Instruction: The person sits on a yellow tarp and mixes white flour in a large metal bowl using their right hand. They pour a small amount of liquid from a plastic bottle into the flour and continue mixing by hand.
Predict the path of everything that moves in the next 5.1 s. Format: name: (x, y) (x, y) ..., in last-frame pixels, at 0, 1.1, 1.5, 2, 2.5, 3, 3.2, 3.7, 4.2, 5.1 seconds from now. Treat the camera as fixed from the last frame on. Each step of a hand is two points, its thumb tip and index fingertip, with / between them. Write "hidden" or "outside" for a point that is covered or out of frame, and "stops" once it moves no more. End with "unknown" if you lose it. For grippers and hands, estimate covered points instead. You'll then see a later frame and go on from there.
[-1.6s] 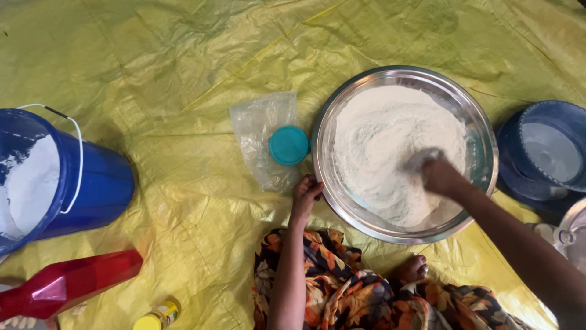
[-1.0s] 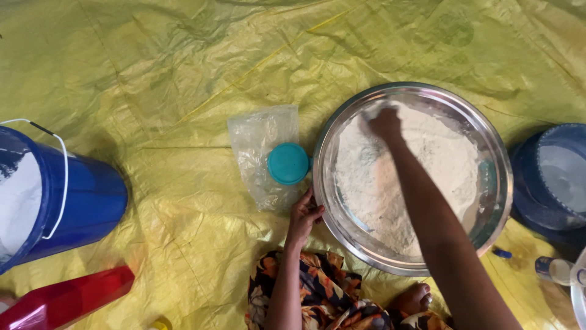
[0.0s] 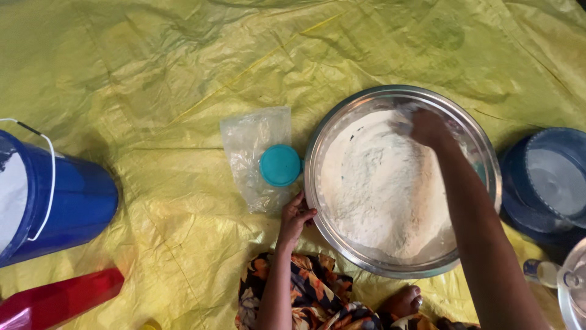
right hand: (395, 130)/(411, 119) (396, 135)/(405, 127) (345, 174)/(352, 153) (403, 177)/(409, 168) (417, 171)/(426, 172) (364, 222)/(396, 195) (369, 209)/(377, 189) (395, 178)/(405, 167) (414, 170)/(428, 164) (372, 233)/(396, 189)

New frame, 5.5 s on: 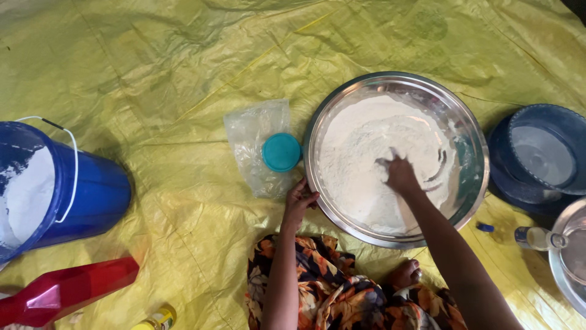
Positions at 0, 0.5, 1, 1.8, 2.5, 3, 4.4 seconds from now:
right hand: (386, 182)/(376, 160) (394, 161)/(406, 154) (358, 181)/(368, 167) (393, 154)/(395, 149) (377, 159)/(373, 153) (338, 146)/(341, 135) (399, 152)/(397, 148)

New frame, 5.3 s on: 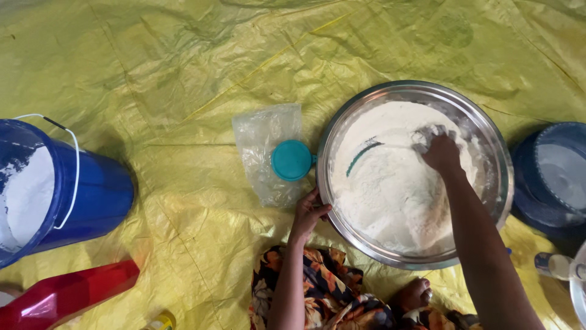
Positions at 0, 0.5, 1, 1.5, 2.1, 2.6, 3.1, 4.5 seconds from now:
clear plastic oil bottle with blue label: (548, 263) (548, 263) (548, 263) (548, 263) (548, 263) (548, 263) (548, 263) (514, 221)
left hand: (332, 207)/(324, 183) (332, 204)/(325, 180) (330, 204)/(324, 180) (326, 193)/(329, 185) (322, 201)/(325, 186) (288, 211)/(300, 198) (379, 204)/(369, 190) (506, 237)/(540, 211)
right hand: (408, 146)/(427, 136) (376, 194)/(381, 171) (402, 160)/(411, 152) (425, 143)/(424, 164) (440, 175)/(433, 163) (440, 173)/(440, 157) (438, 187)/(453, 182) (439, 215)/(452, 201)

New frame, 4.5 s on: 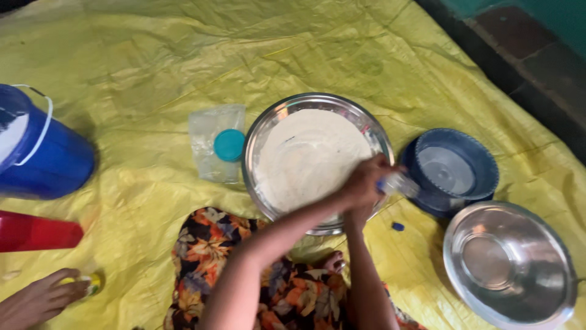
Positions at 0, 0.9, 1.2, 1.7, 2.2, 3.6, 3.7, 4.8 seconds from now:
clear plastic oil bottle with blue label: (388, 182) (323, 114) (291, 96) (321, 142) (334, 133) (344, 148) (344, 146) (299, 101)
left hand: (385, 197)/(402, 171) (329, 120)/(336, 112) (302, 105)/(305, 99) (317, 151)/(322, 147) (319, 137)/(337, 136) (326, 153)/(349, 151) (326, 152)/(349, 149) (293, 110)/(309, 106)

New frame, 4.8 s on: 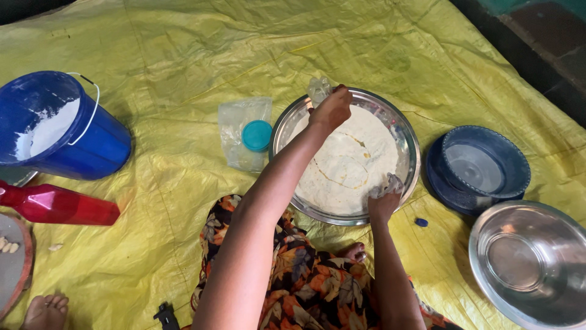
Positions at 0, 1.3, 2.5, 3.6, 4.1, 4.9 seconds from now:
clear plastic oil bottle with blue label: (321, 97) (317, 100) (314, 99) (311, 94) (302, 96) (291, 151)
left hand: (316, 106)/(331, 101) (304, 109)/(324, 103) (303, 109)/(330, 98) (302, 106)/(321, 98) (311, 106)/(311, 102) (299, 163)/(293, 147)
right hand: (375, 188)/(391, 175) (373, 187)/(388, 173) (372, 186)/(386, 173) (371, 188)/(385, 175) (371, 185)/(385, 173) (417, 189)/(427, 189)

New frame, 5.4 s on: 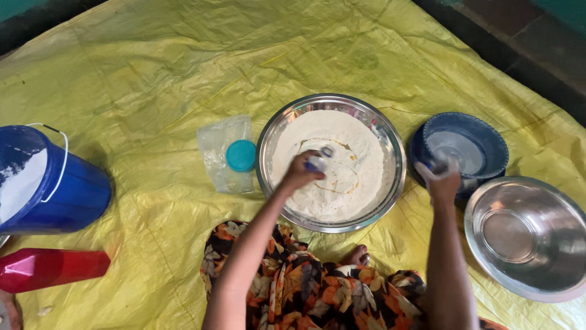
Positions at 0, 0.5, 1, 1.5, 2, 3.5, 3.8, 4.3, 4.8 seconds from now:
clear plastic oil bottle with blue label: (312, 163) (437, 223) (449, 231) (445, 227) (441, 226) outside outside (571, 191) hidden
small blue bottle cap: (430, 166) (466, 214) (476, 226) (472, 222) (466, 224) hidden hidden hidden hidden
left hand: (326, 178)/(322, 158) (443, 238)/(439, 211) (448, 249)/(453, 225) (443, 247)/(448, 224) (437, 245)/(443, 223) (287, 182)/(279, 160) (283, 186)/(275, 167) (285, 185)/(276, 169) (274, 186)/(255, 173)
right hand: (419, 166)/(435, 161) (458, 227)/(457, 195) (482, 237)/(482, 216) (472, 237)/(475, 213) (469, 234)/(468, 216) outside outside (547, 200)/(573, 204) (454, 159)/(462, 154)

